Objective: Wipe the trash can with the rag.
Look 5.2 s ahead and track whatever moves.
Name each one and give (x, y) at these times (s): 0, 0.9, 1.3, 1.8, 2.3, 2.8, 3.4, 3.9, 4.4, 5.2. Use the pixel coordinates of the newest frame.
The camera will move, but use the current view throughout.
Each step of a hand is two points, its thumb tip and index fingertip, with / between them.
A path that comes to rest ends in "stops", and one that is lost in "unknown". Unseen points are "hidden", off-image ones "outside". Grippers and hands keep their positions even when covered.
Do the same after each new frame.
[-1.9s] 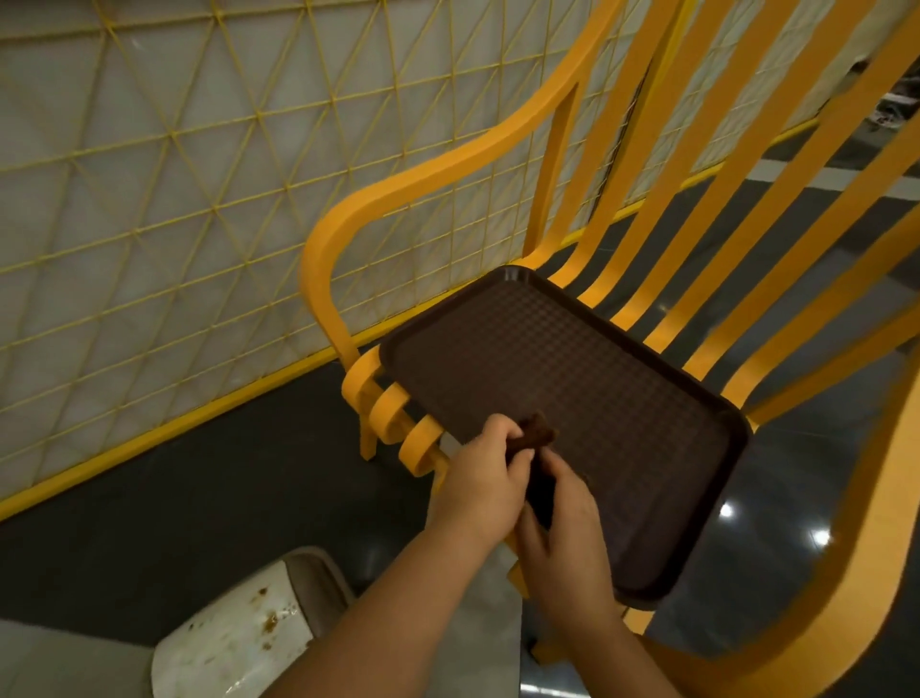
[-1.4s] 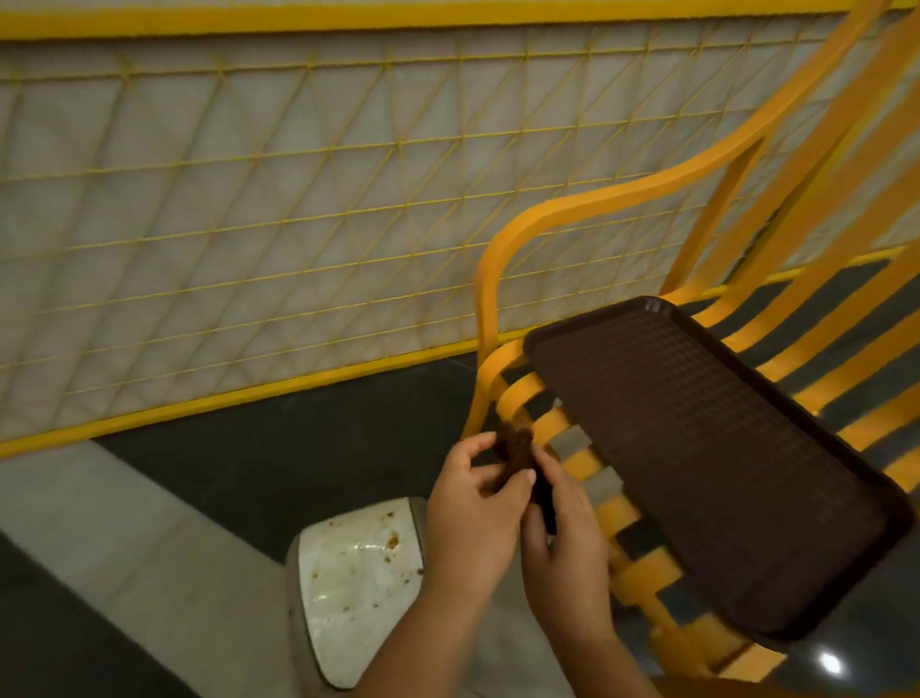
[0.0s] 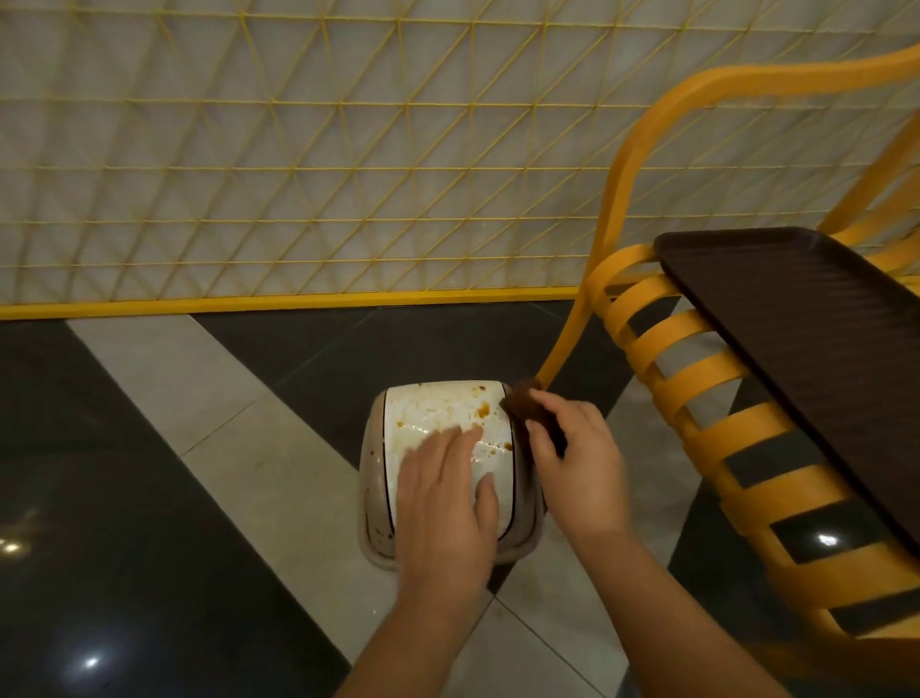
dark brown rag: (529, 412) (531, 462) (541, 512) (528, 491) (509, 506) (495, 522) (501, 545) (487, 558) (489, 555) (500, 587)
beige trash can with white swing lid: (448, 472) (446, 475) (446, 476) (445, 475) (429, 471) (425, 473) (427, 474) (424, 482) (416, 477) (415, 481)
left hand: (489, 467)/(478, 420) (491, 439)/(473, 368) (490, 438)/(473, 370) (491, 439)/(474, 372) (461, 452)/(463, 380) (461, 456)/(465, 384) (461, 456)/(465, 385) (486, 477)/(466, 391) stops
right hand: (534, 423)/(535, 389) (532, 480)/(526, 444) (543, 532)/(534, 495) (528, 499)/(518, 472) (509, 507)/(497, 482) (498, 558)/(487, 532) (505, 595)/(491, 560) (481, 618)/(472, 587) (489, 599)/(478, 573) (496, 528)/(497, 524)

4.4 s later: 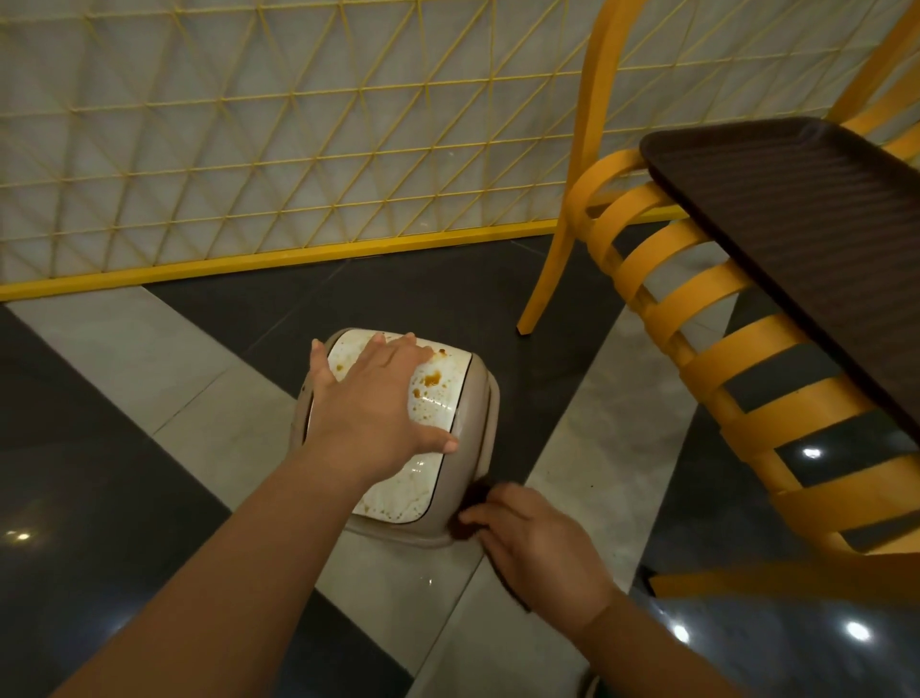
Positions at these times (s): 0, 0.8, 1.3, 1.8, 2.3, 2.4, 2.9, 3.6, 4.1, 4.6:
dark brown rag: (474, 509) (488, 542) (486, 536) (487, 531) (481, 523) (482, 465) (490, 550) (481, 534) (486, 505) (462, 486)
beige trash can with white swing lid: (394, 435) (393, 438) (392, 437) (392, 436) (390, 437) (389, 437) (395, 440) (375, 458) (359, 445) (355, 446)
left hand: (461, 431)/(431, 335) (460, 433)/(432, 337) (461, 431)/(430, 336) (461, 432)/(433, 338) (460, 431)/(431, 336) (460, 432)/(432, 337) (446, 446)/(433, 342) (452, 468)/(444, 365) (417, 465)/(439, 376) (415, 474)/(437, 378)
right hand: (478, 554)/(463, 530) (480, 481)/(481, 477) (480, 469)/(479, 470) (480, 464)/(475, 465) (479, 463)/(470, 450) (483, 410)/(474, 396) (478, 493)/(470, 488) (473, 472)/(465, 466) (478, 446)/(472, 440) (469, 416)/(458, 410)

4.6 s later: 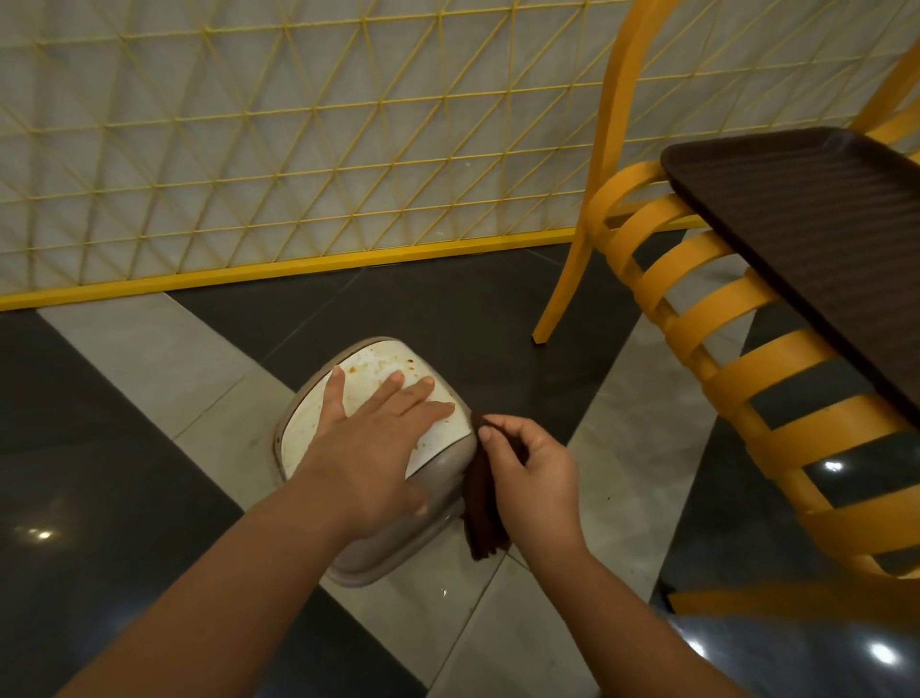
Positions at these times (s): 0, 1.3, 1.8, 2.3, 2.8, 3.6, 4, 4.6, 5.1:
dark brown rag: (482, 496) (473, 516) (465, 545) (461, 525) (443, 497) (439, 518) (437, 563) (435, 555) (423, 588)
beige trash can with white swing lid: (377, 455) (367, 439) (366, 442) (346, 442) (331, 460) (324, 464) stops
left hand: (436, 484)/(458, 388) (441, 470)/(396, 373) (433, 470)/(414, 381) (405, 424)/(337, 360) (392, 473)/(337, 380) stops
right hand: (489, 426)/(478, 420) (468, 486)/(462, 481) (455, 505)/(447, 501) (451, 476)/(443, 462) (434, 435)/(432, 429) (430, 457)/(422, 453) (423, 498)/(422, 492) (421, 498)/(412, 494) (407, 536)/(398, 545)

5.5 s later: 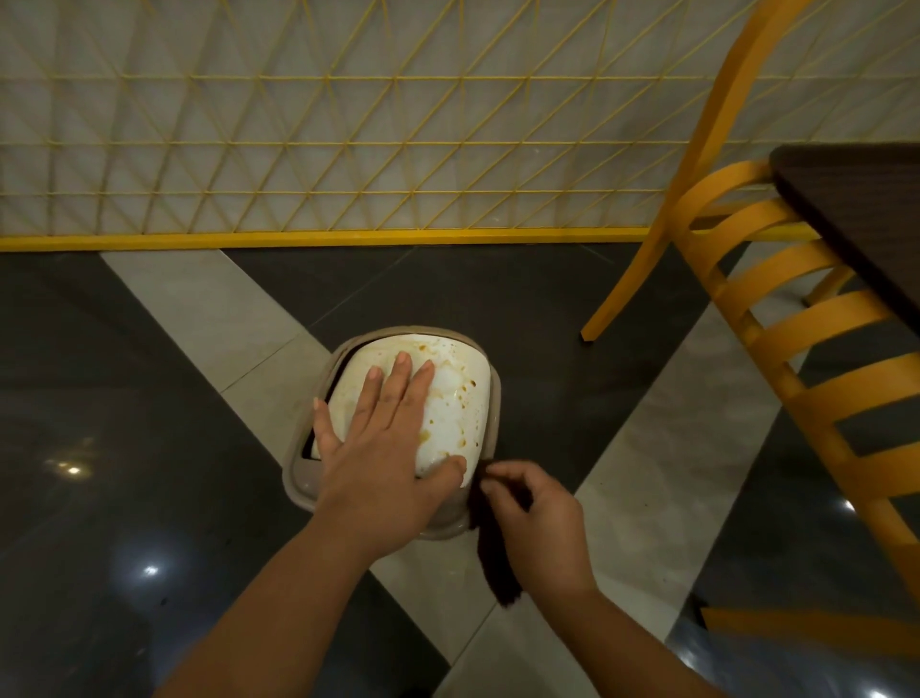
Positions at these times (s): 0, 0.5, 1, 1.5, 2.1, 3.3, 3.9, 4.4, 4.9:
dark brown rag: (492, 541) (488, 443) (485, 443) (484, 454) (479, 478) (459, 551) (483, 422) (483, 399) (489, 440)
left hand: (457, 454)/(421, 353) (437, 425)/(419, 355) (439, 426)/(420, 354) (437, 424)/(421, 354) stops
right hand: (483, 483)/(476, 471) (495, 399)/(496, 375) (494, 406)/(491, 388) (496, 415)/(495, 398) (491, 438)/(489, 417) (460, 535)/(460, 487) (496, 400)/(486, 372) (496, 388)/(490, 359) (501, 404)/(496, 379)

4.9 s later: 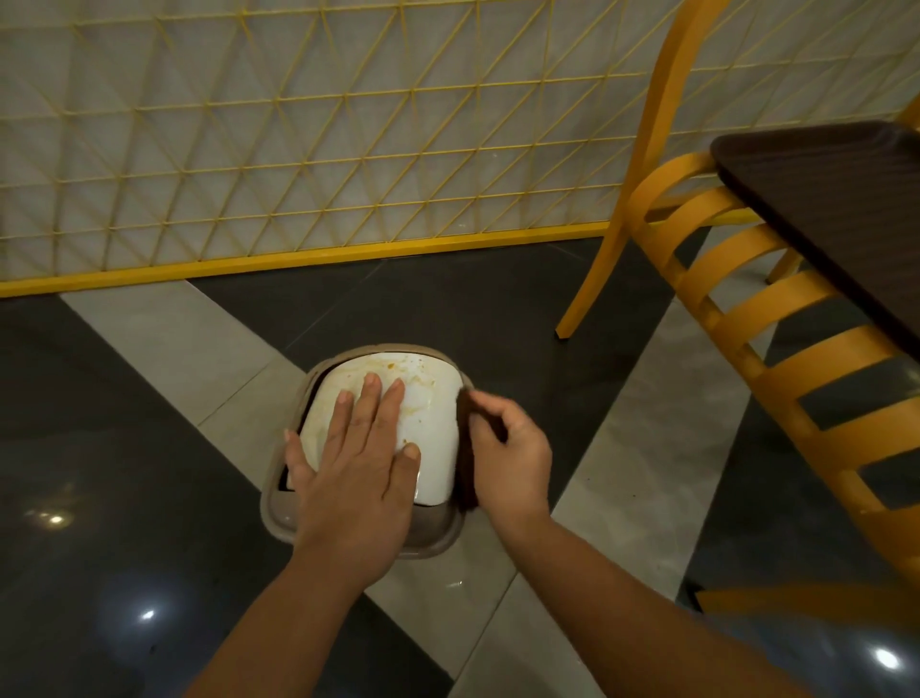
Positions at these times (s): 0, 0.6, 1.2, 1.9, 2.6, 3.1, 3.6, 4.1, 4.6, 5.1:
dark brown rag: (464, 450) (477, 475) (488, 419) (473, 428) (490, 498) (381, 552) (505, 511) (471, 487) (458, 501) (443, 479)
beige trash can with white swing lid: (368, 449) (389, 464) (383, 453) (366, 447) (375, 446) (379, 445) (374, 449) (368, 449) (361, 454) (359, 451)
left hand: (400, 442)/(389, 376) (443, 497)/(420, 398) (432, 481)/(410, 379) (420, 480)/(341, 384) (406, 493)/(359, 371) (405, 497)/(355, 373) (395, 503)/(369, 373) (424, 500)/(369, 374) (413, 517)/(381, 379) (384, 535)/(384, 391)
right hand: (474, 413)/(465, 389) (482, 463)/(470, 433) (488, 383)/(478, 362) (472, 387)/(459, 367) (488, 465)/(479, 442) (387, 570)/(380, 556) (499, 470)/(502, 442) (468, 452)/(456, 425) (458, 467)/(448, 441) (447, 456)/(432, 431)

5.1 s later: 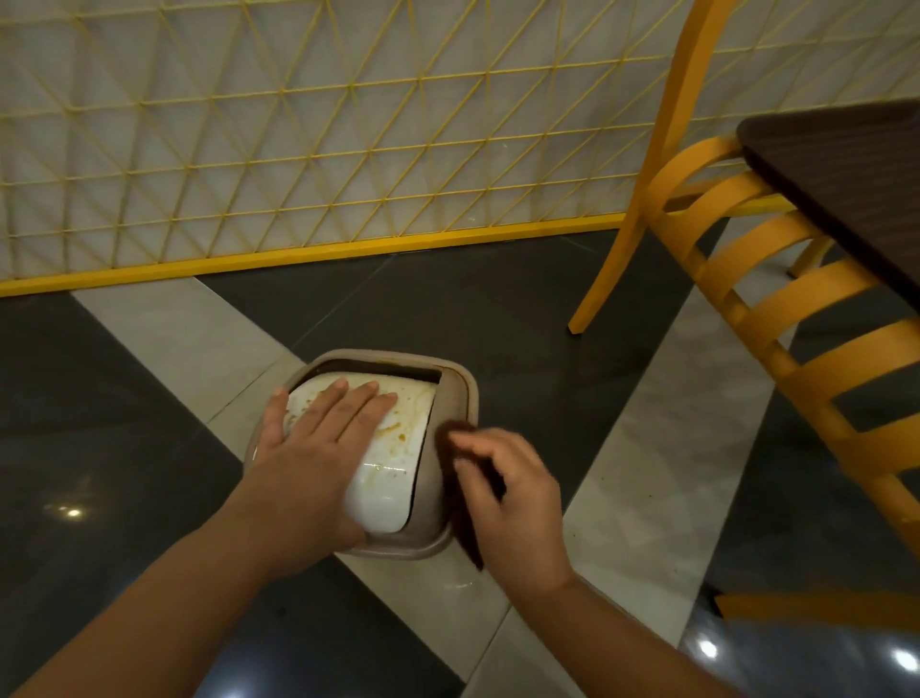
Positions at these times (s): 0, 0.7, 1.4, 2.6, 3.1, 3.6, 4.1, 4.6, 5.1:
dark brown rag: (454, 482) (426, 446) (446, 491) (459, 470) (491, 515) (463, 523) (422, 556) (434, 554) (457, 549)
left hand: (393, 539)/(393, 390) (370, 528)/(386, 384) (369, 541)/(402, 403) (388, 538)/(413, 393) (423, 534)/(417, 375) (436, 453)/(433, 387) stops
right hand: (458, 458)/(442, 432) (435, 428)/(422, 401) (450, 476)/(440, 444) (464, 429)/(453, 408) (488, 477)/(472, 459) (466, 527)/(457, 507) (437, 568)/(412, 561) (437, 607)/(428, 584) (461, 482)/(460, 470)

